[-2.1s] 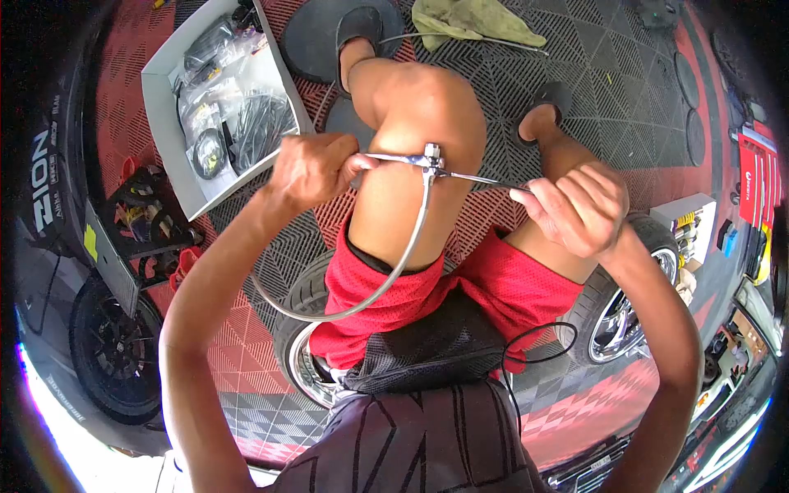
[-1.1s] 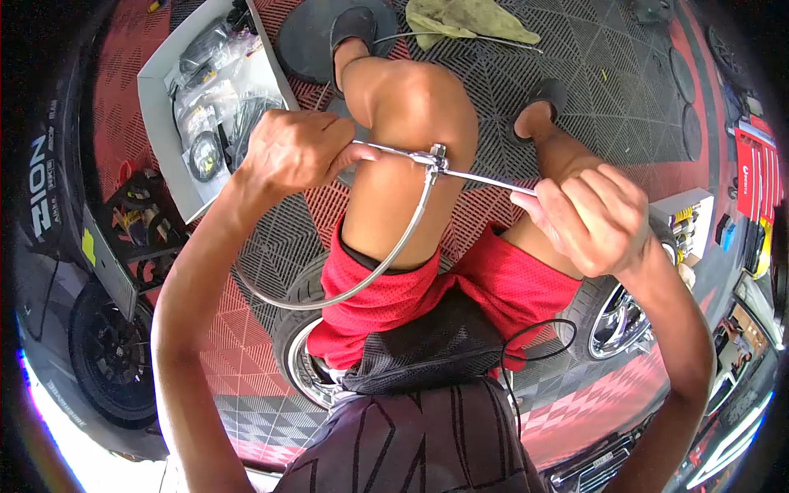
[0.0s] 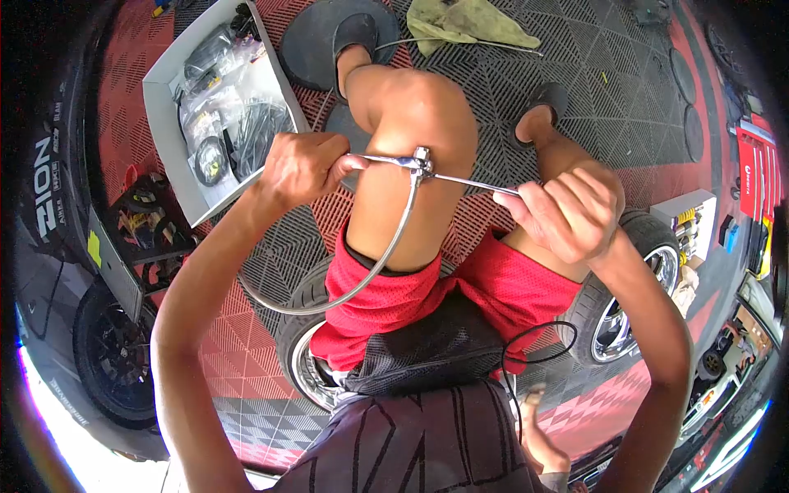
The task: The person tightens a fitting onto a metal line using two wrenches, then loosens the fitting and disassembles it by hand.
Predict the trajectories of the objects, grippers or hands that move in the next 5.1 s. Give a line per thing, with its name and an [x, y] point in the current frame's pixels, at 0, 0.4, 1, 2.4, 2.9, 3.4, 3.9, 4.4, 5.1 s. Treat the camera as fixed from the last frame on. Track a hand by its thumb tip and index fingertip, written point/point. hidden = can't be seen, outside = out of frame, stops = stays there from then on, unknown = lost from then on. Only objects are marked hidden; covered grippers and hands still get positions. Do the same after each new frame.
braided metal hose with fitting: [355, 291] [352, 297] [364, 289] [432, 268] [418, 271] [442, 289] [446, 293] [416, 271] hidden
large chrome ratcheting wrench: [366, 158] [352, 151] [371, 153] hidden hidden [407, 176] [404, 175] [366, 151] hidden
small chrome wrench: [489, 186] [492, 181] [500, 192] [562, 212] [552, 207] hidden hidden hidden hidden
left hand: [367, 164]/[331, 159] [357, 159]/[314, 150] [373, 161]/[332, 151] [405, 181]/[347, 177] [394, 175]/[339, 176] [387, 192]/[364, 163] [378, 193]/[415, 171] [358, 146]/[377, 119] [522, 136]/[529, 109]
right hand: [511, 194]/[533, 188] [533, 201]/[544, 187] [531, 204]/[548, 194] [493, 228]/[511, 213] [489, 218]/[495, 192] [539, 263]/[548, 237] [545, 271]/[556, 241] [531, 266]/[544, 242] [543, 271]/[560, 261]

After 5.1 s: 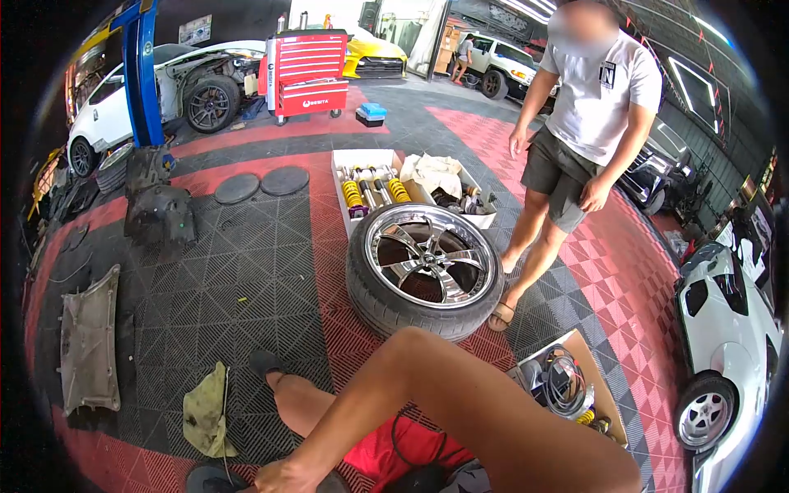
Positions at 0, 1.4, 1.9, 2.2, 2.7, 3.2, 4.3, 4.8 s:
left hand: [257, 466]/[238, 469] outside outside outside outside outside outside outside
right hand: outside outside outside/[284, 492] outside/[284, 491] outside/[281, 490] outside/[278, 491] outside outside

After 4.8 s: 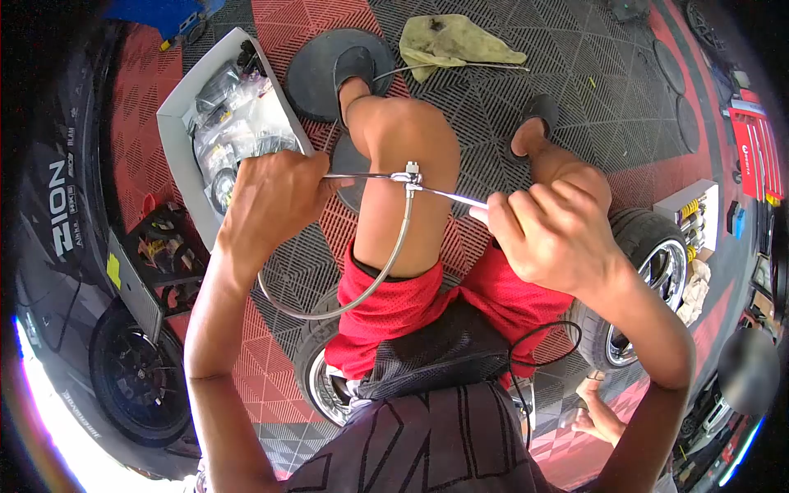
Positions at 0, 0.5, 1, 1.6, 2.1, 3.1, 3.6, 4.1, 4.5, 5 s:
braided metal hose with fitting: [357, 302] [372, 299] [380, 309] [321, 294] [397, 224] [419, 234] [477, 256] [506, 269] [510, 269] [503, 277]
large chrome ratcheting wrench: [341, 175] [365, 174] [329, 145] [434, 192] [322, 182] [350, 193] [418, 204] [453, 214] [448, 212] [423, 220]
small chrome wrench: [466, 200] [478, 202] [485, 228] [480, 245] [492, 129] [426, 178] [466, 203] stops
left hand: [343, 180]/[308, 181] [363, 179]/[336, 169] [356, 190]/[328, 190] [457, 244]/[435, 234] [396, 233]/[351, 228] [419, 243]/[376, 232] [468, 264]/[440, 250] [499, 278]/[471, 263] [499, 277]/[468, 260] [486, 287]/[445, 276]
right hand: [500, 217]/[509, 208] [516, 223]/[526, 220] [521, 250]/[529, 242] [532, 266]/[538, 255] [510, 141]/[515, 144] [430, 178]/[430, 178] [501, 232]/[480, 212] [523, 269]/[509, 250] [525, 273]/[512, 257] [533, 264]/[514, 244]

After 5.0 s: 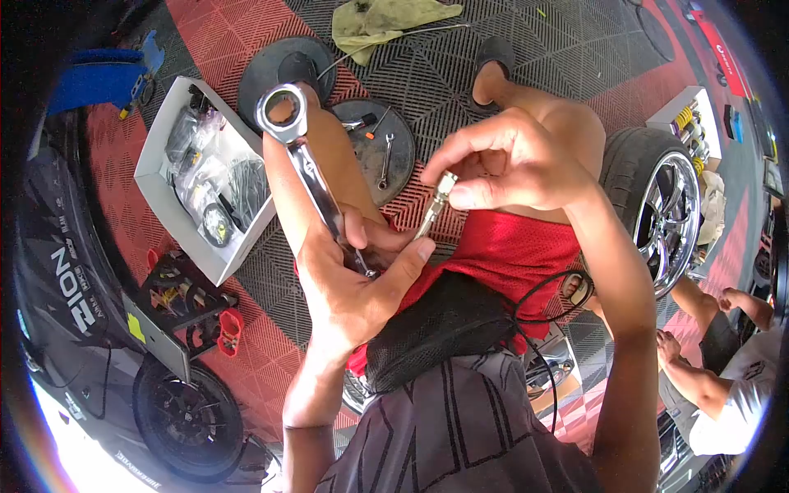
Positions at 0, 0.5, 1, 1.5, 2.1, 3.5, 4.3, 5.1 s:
braided metal hose with fitting: [427, 224] [386, 137] [204, 179] [138, 176] [130, 195] [266, 240] [243, 258] [247, 255]
large chrome ratcheting wrench: [317, 191] [278, 141] [112, 126] [92, 134] [84, 123] [193, 184] [171, 209] [176, 209]
left hand: [417, 242]/[359, 241] [395, 155]/[339, 169] [151, 77]/[147, 112] [76, 94]/[90, 67] [78, 103]/[94, 73] [276, 263]/[230, 265] [252, 285]/[223, 271] [269, 270]/[221, 272]
right hand: [454, 198]/[429, 183] [377, 99]/[370, 95] [132, 16]/[169, 9] unknown

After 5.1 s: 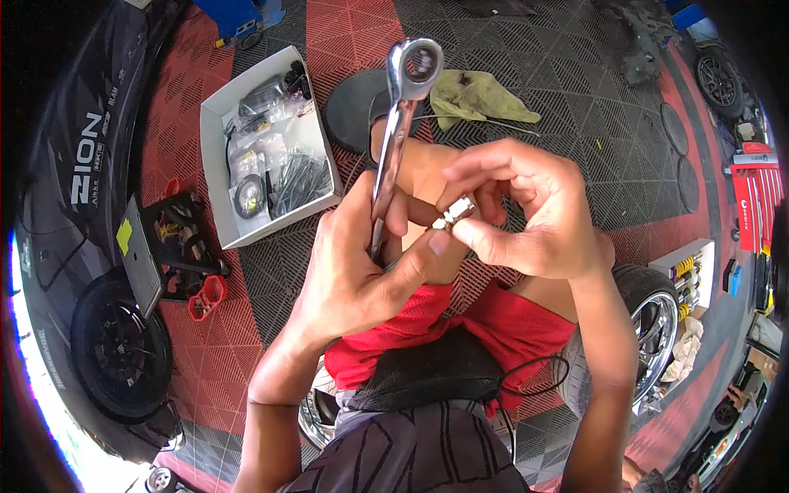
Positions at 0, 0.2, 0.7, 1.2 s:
braided metal hose with fitting: [440, 224] [447, 226] [495, 290] [548, 261]
large chrome ratcheting wrench: [388, 160] [401, 166] [464, 240] [526, 195]
left hand: [437, 243]/[394, 225] [433, 243]/[395, 229] [490, 294]/[471, 279] [527, 258]/[514, 242]
right hand: [463, 229]/[448, 173] [466, 229]/[452, 178] [513, 292]/[517, 269] [570, 272]/[589, 225]

